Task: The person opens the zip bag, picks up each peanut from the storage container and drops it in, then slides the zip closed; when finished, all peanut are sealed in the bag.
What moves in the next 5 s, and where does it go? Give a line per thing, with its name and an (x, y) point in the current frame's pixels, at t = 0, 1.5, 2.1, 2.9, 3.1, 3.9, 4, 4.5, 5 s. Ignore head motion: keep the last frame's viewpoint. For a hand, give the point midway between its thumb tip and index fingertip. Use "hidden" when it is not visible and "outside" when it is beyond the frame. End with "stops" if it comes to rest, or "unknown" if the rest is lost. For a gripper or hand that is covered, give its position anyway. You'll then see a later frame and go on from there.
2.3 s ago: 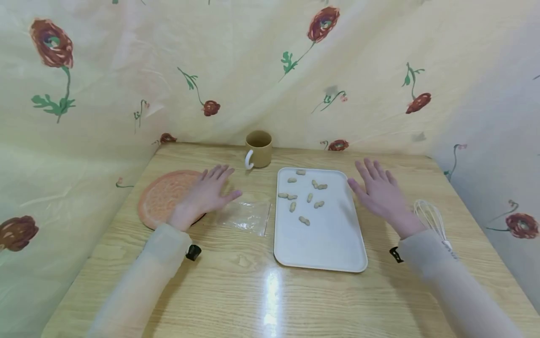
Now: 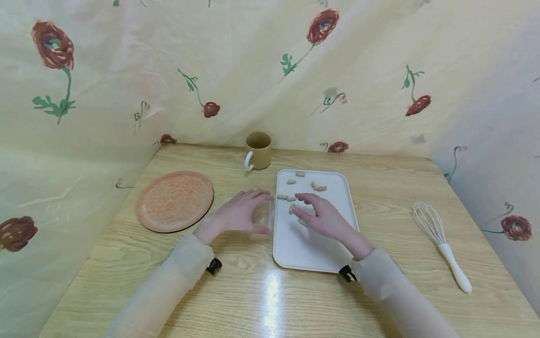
clear plastic zip bag: (256, 217) (271, 203) (270, 209) (271, 207) (270, 208) (270, 210) (270, 210) (264, 214) (263, 212)
left hand: (282, 214) (301, 194) (291, 203) (284, 206) (284, 208) (275, 208) (275, 209) (269, 213) (268, 211)
right hand: (303, 202) (294, 200) (291, 205) (287, 205) (288, 206) (293, 205) stops

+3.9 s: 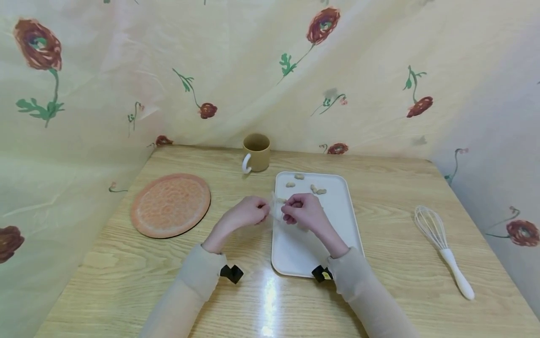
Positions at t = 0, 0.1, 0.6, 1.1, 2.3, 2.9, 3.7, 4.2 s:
left hand: (274, 213) (273, 214) (267, 218) (266, 216) (282, 204) (289, 208) (288, 205) (286, 204)
right hand: (292, 209) (292, 210) (294, 210) (296, 209) (299, 208) (296, 208) (295, 210) (300, 202)

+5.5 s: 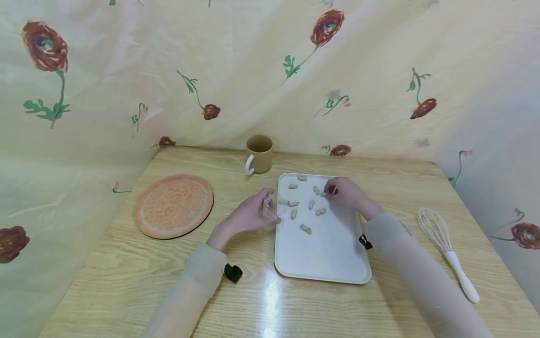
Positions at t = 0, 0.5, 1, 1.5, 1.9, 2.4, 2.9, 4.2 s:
peanut in shell: (324, 194) (318, 186) (292, 192) (280, 199) (277, 200) hidden hidden hidden
left hand: (286, 206) (286, 206) (286, 206) (286, 206) (285, 205) (285, 206) (282, 206) (277, 213)
right hand: (335, 195) (327, 188) (303, 195) (291, 205) (290, 205) (300, 199) (320, 199) (330, 210)

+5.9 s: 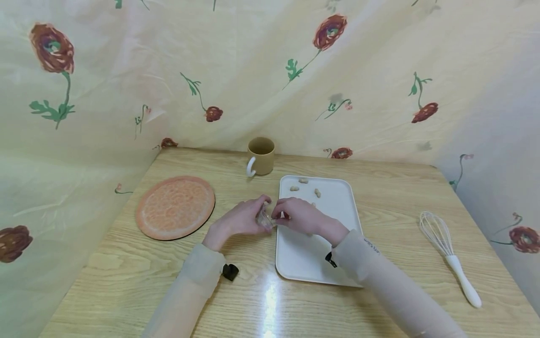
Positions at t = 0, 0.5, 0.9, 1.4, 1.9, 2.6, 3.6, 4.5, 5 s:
peanut in shell: (318, 193) (318, 193) (318, 193) (318, 193) (317, 193) (305, 194) (272, 215) (267, 218) hidden
right hand: (284, 221) (289, 213) (313, 192) (327, 191) (327, 194) (315, 196) (284, 221) (280, 219) (298, 203)

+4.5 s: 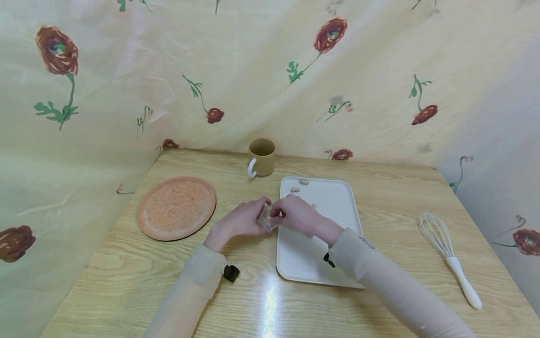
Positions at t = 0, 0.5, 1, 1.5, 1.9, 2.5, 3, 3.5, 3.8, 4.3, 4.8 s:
peanut in shell: (313, 208) (313, 208) (313, 208) (313, 208) (312, 211) (295, 212) (276, 219) (268, 222) hidden hidden hidden
right hand: (281, 220) (298, 204) (322, 200) (322, 208) (322, 211) (304, 214) (287, 221) (279, 227) (279, 227) (279, 228) (282, 224)

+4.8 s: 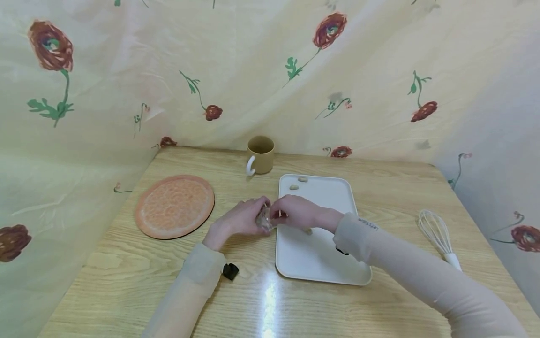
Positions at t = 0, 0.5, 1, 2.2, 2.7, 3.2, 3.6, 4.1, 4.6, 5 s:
peanut in shell: (307, 231) (307, 231) (307, 231) (299, 227) (287, 217) (271, 216) (264, 219) hidden hidden hidden
right hand: (281, 222) (296, 214) (310, 224) (309, 228) (297, 218) (282, 218) (277, 222) (275, 223) (277, 222) (280, 215)

